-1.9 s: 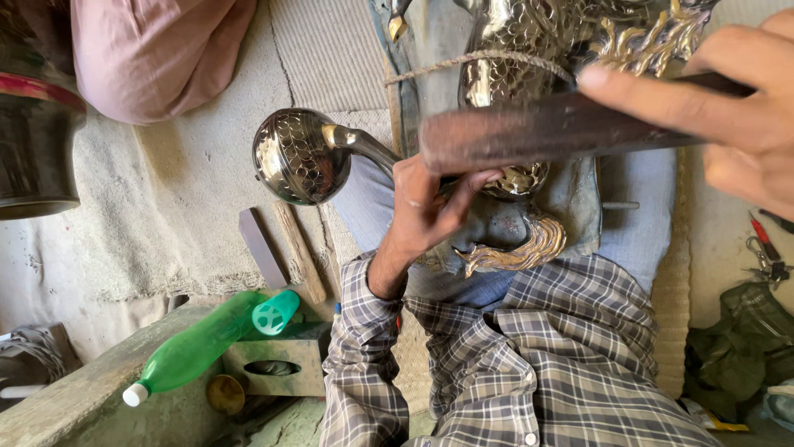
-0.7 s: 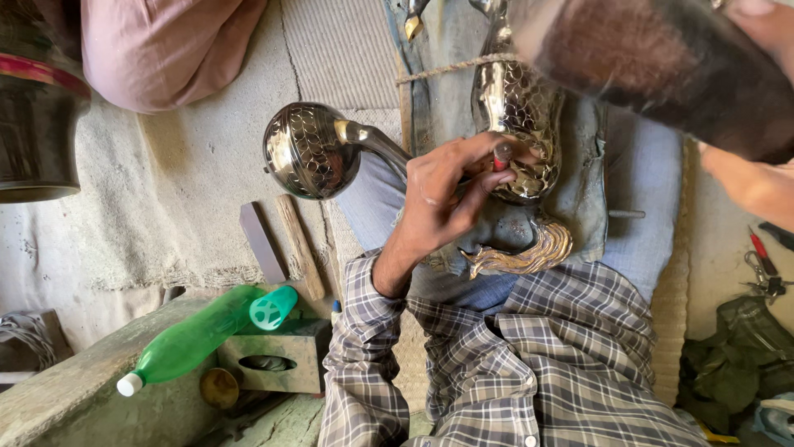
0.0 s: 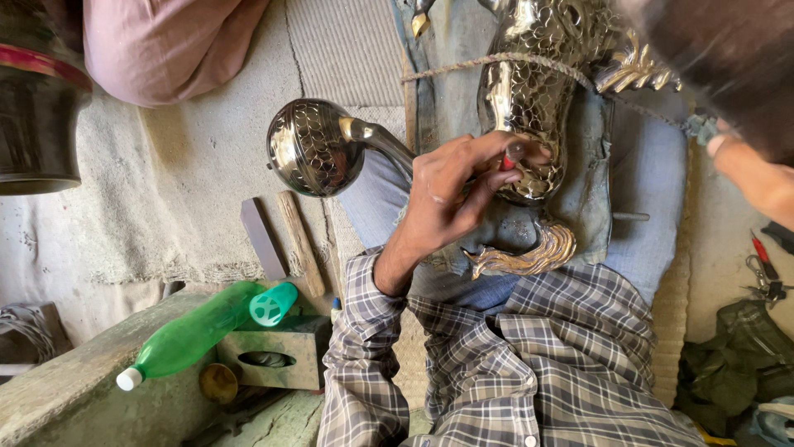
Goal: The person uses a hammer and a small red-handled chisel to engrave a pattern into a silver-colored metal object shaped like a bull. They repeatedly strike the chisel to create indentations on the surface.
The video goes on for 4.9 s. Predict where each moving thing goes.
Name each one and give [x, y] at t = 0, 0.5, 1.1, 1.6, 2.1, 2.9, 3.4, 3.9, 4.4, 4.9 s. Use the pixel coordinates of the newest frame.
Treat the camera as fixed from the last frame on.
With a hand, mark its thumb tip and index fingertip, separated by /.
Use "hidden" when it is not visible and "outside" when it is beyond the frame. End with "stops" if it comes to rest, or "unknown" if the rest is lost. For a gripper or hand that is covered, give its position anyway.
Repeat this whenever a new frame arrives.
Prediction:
dark wooden mallet block: [732, 68] [741, 69] [673, 67] [635, 168] [518, 183] [682, 229] [682, 227] [599, 245] [611, 228] [593, 226]
small red-handled chisel: [509, 161] [509, 160] [501, 158] hidden hidden [490, 171] [496, 218] [499, 223] [504, 221] [498, 226]
left hand: [510, 177]/[512, 142] [511, 176]/[514, 144] [504, 173]/[500, 136] outside outside [492, 198]/[496, 137] [490, 241]/[524, 193] [490, 237]/[526, 199] [486, 232]/[523, 195] [494, 242]/[527, 209]
right hand: [731, 138]/[679, 102] [736, 138]/[662, 95] [722, 136]/[674, 95] [582, 252]/[595, 208] [513, 246]/[541, 187] [597, 236]/[620, 228] [624, 273]/[633, 267] [655, 272]/[665, 258] [636, 256]/[635, 252] [643, 251]/[643, 223]

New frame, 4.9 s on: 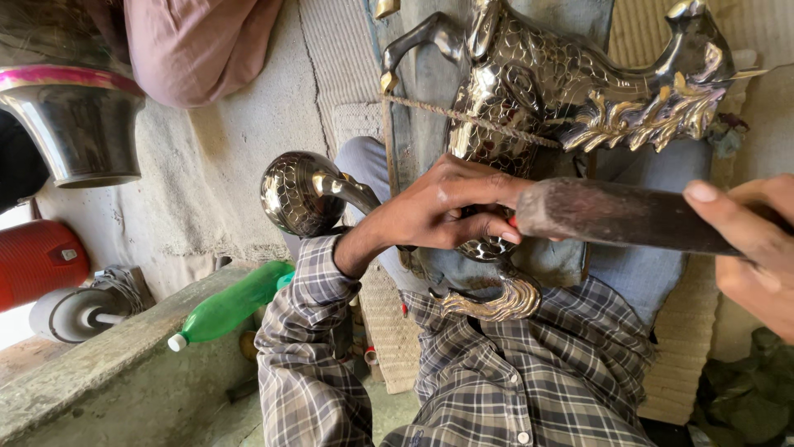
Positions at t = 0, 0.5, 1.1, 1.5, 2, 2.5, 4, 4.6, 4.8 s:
dark wooden mallet block: [639, 216] [713, 217] [694, 170] [717, 221] [676, 116] [584, 191] [629, 201] [634, 215] [713, 236]
small red-handled chisel: [512, 222] [496, 187] [497, 200] [492, 205] [497, 208] hidden [503, 219] [505, 212] [486, 186]
left hand: [510, 237]/[542, 208] [496, 211]/[509, 157] [488, 224]/[503, 168] [489, 227]/[506, 179] [487, 226]/[506, 183] [487, 228]/[508, 209] [494, 232]/[517, 200] [504, 224]/[523, 195] [483, 207]/[495, 151]
right hand: [696, 247]/[699, 216] [645, 236]/[693, 208] [641, 230]/[660, 227] [672, 215]/[685, 208] [645, 201]/[652, 178] [661, 213]/[640, 184] [681, 226]/[671, 196] [666, 241]/[709, 205] [645, 248]/[706, 216]

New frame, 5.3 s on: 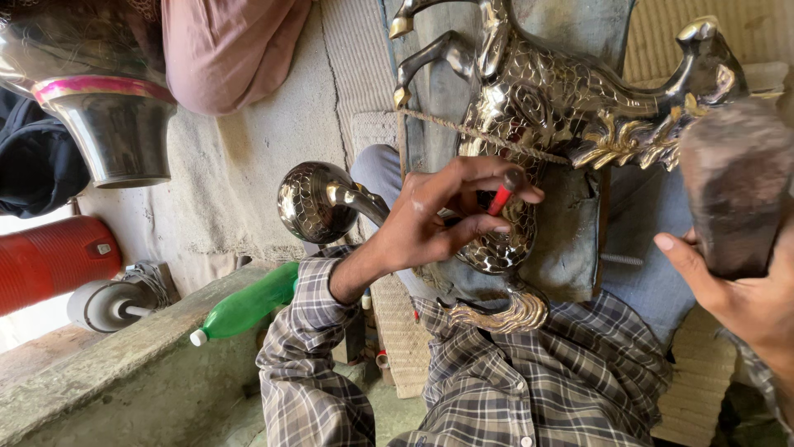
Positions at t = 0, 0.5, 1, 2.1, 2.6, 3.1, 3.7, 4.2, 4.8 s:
dark wooden mallet block: [737, 189] [617, 178] [623, 164] [688, 136] [747, 119] [749, 123] [652, 160] [640, 199] [699, 212]
small red-handled chisel: [500, 199] [505, 206] [513, 204] [518, 208] [519, 208] [521, 207] [521, 208] [518, 220] [548, 222]
left hand: [494, 218]/[509, 168] [501, 222]/[522, 186] [503, 222]/[529, 177] [510, 229]/[534, 178] [511, 233]/[533, 181] [511, 233]/[531, 186] [513, 230]/[538, 181] [526, 240]/[543, 212] [533, 239]/[559, 206]
right hand: [674, 240]/[724, 209] [687, 241]/[678, 178] [669, 225]/[670, 154] [666, 217]/[673, 188] [669, 212]/[689, 186] [676, 212]/[690, 186] [691, 216]/[684, 137] [717, 219]/[685, 159] [747, 235]/[746, 187]

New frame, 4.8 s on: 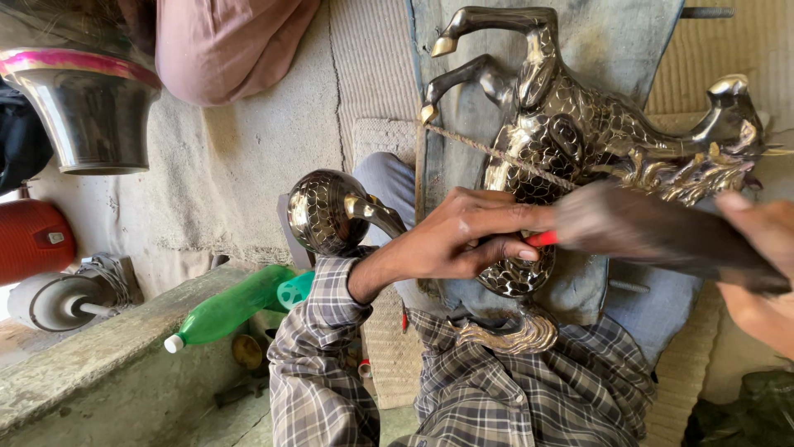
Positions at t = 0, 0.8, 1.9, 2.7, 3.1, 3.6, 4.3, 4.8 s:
dark wooden mallet block: [670, 236] [760, 269] [675, 213] [659, 211] [721, 156] [650, 202] [641, 202] [784, 122]
small red-handled chisel: [541, 238] [497, 193] [538, 223] [537, 226] [541, 221] [534, 224] [530, 227] [539, 202]
left hand: [525, 254]/[554, 224] [505, 221]/[500, 163] [525, 233]/[560, 201] [534, 242]/[561, 219] [531, 237]/[560, 195] [535, 240]/[557, 213] [532, 243]/[555, 206] [530, 224]/[556, 170]
right hand: [711, 260]/[714, 216] [681, 261]/[742, 235] [744, 265]/[758, 221] [741, 255]/[726, 205] [752, 248]/[748, 194] [736, 241]/[712, 194] [733, 231]/[700, 177] [742, 212]/[762, 219]

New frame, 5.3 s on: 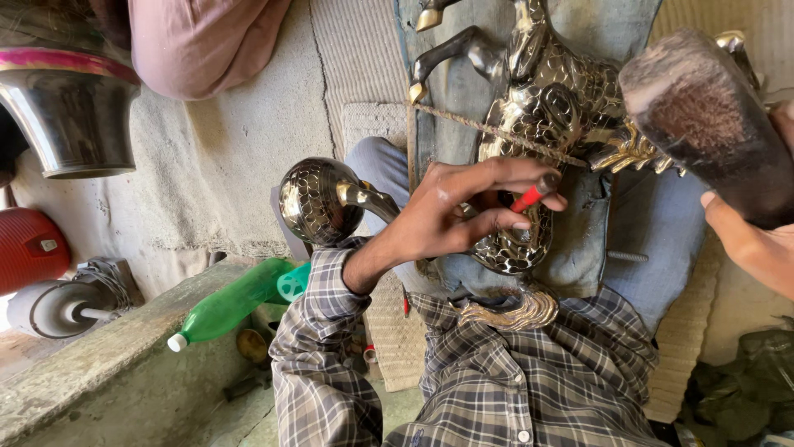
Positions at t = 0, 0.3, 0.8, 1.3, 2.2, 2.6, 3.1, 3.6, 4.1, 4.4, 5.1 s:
dark wooden mallet block: [713, 128] [773, 170] [621, 173] [649, 149] [705, 108] [634, 151] [658, 126] [651, 129] [681, 107] [619, 169] [618, 188]
small red-handled chisel: [527, 199] [524, 198] [522, 199] [525, 197] [523, 197] [522, 195] [520, 191] [522, 195] [522, 196] [520, 201] [508, 214]
left hand: [522, 218]/[548, 167] [517, 218]/[543, 167] [520, 219]/[543, 175] [516, 218]/[544, 168] [515, 221]/[540, 166] [513, 216]/[540, 166] [514, 214]/[535, 164] [515, 220]/[537, 169] [511, 217]/[537, 164] [517, 223]/[539, 183] [512, 227]/[531, 191]
right hand: [714, 197]/[730, 173] [706, 210]/[734, 193] [690, 211]/[665, 140] [693, 209]/[716, 119] [681, 190]/[679, 153] [678, 196]/[667, 126] [683, 204]/[700, 101] [692, 200]/[697, 116] [697, 200]/[704, 112] [696, 191]/[645, 145] [691, 203]/[654, 157]

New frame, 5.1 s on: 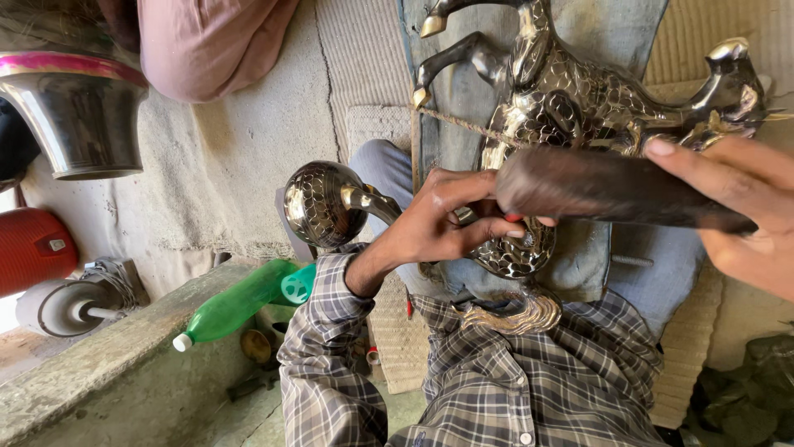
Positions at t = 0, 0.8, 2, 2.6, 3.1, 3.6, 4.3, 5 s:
dark wooden mallet block: [624, 190] [624, 166] [627, 170] [636, 156] [620, 160] [749, 224] [783, 179] [759, 116]
small red-handled chisel: [512, 216] [526, 201] [523, 203] [524, 200] [522, 202] [628, 413] [477, 174] [525, 188]
left hand: [516, 229]/[535, 192] [518, 224]/[540, 176] [516, 226]/[541, 174] [519, 220]/[538, 178] [517, 225]/[537, 181] outside [496, 195]/[480, 151] [532, 210]/[532, 164]
right hand: [698, 205]/[661, 158] [695, 201]/[665, 139] [699, 191]/[690, 115] [703, 195]/[690, 126] [722, 196]/[690, 144] [700, 213]/[727, 212] [686, 264]/[754, 210] [721, 225]/[754, 204]

